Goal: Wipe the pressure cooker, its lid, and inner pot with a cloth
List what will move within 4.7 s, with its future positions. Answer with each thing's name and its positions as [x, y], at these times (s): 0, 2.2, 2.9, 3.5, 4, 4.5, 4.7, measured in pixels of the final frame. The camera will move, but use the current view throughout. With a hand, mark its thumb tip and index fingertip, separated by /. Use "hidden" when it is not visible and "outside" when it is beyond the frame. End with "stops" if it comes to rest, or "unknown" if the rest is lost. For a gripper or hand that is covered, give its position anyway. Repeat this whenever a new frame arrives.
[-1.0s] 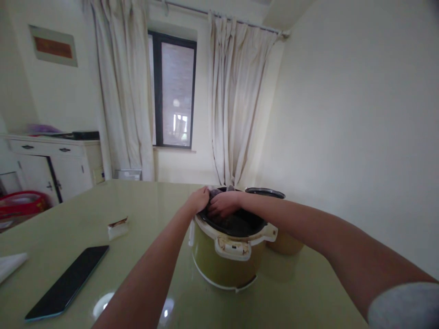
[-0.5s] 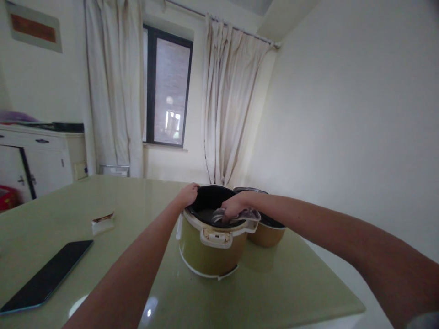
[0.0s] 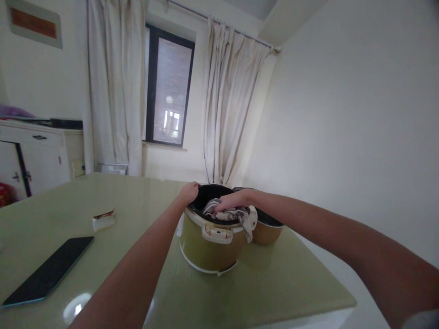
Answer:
purple and white patterned cloth: [230, 212] [203, 217] [215, 217] [213, 189] [218, 195] [217, 202] [217, 201]
right hand: [212, 215]/[214, 215] [197, 217]/[189, 195] [212, 222]/[203, 204] [208, 189]/[202, 191] [221, 201]/[211, 200] [211, 206]/[203, 198] [215, 199]/[210, 182]

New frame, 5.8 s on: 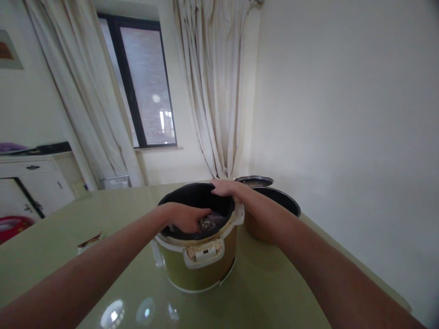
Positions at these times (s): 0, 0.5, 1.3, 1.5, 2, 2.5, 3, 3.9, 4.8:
purple and white patterned cloth: [207, 222] [198, 221] [204, 219] [197, 213] [200, 212] [182, 219] [200, 225] [202, 230] [192, 232]
left hand: [199, 238]/[217, 223] [191, 230]/[203, 225] [197, 230]/[202, 228] [194, 213]/[193, 206] [219, 220]/[217, 214] [194, 226]/[191, 215] [222, 217]/[221, 213] [220, 233]/[219, 218] [216, 233]/[217, 214]
right hand: [212, 193]/[209, 188] [212, 192]/[210, 186] [223, 193]/[220, 188] [223, 192]/[221, 189] [221, 191]/[220, 188] [222, 192]/[221, 188] stops

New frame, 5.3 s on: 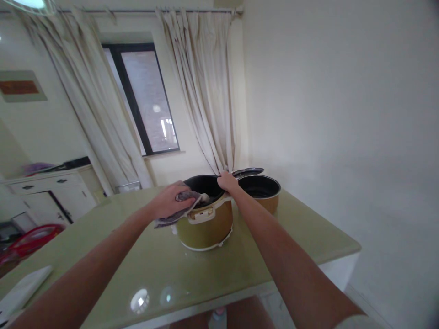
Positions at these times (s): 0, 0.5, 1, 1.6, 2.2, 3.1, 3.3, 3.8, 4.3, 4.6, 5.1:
purple and white patterned cloth: [181, 205] [200, 203] [190, 184] [196, 199] [200, 206] [203, 200] [210, 197] [184, 196] [191, 194] [192, 194] [200, 196]
left hand: [198, 198]/[194, 199] [215, 204]/[217, 199] [200, 170]/[201, 171] [213, 200]/[213, 194] [210, 198]/[211, 196] [211, 197]/[213, 197] [221, 193]/[220, 190] [187, 196]/[188, 189] [194, 192]/[194, 189] [195, 192]/[194, 188] [198, 206]/[201, 200]

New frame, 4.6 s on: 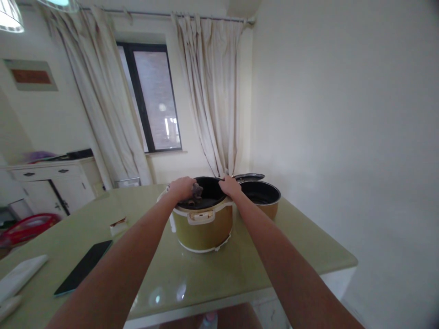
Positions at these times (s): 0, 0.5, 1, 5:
purple and white patterned cloth: [192, 194] [200, 197] [208, 197] [209, 199]
left hand: [195, 192]/[195, 188] [198, 206]/[201, 201] [215, 202]/[208, 206] [181, 175]/[188, 186]
right hand: [221, 182]/[222, 182] [221, 182]/[222, 182] [222, 182]/[222, 182] [213, 202]/[206, 202]

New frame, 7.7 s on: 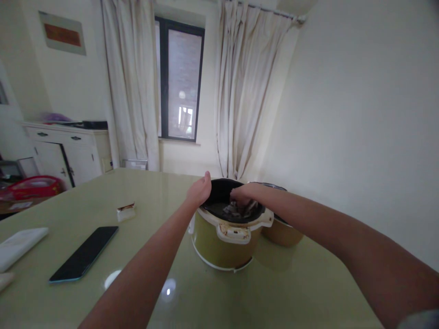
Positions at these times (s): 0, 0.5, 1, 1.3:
purple and white patterned cloth: [240, 207] [229, 197] [231, 212] [238, 212]
right hand: [235, 213]/[233, 209] [232, 204]/[224, 198] [216, 211]/[217, 213] [230, 221]/[232, 218]

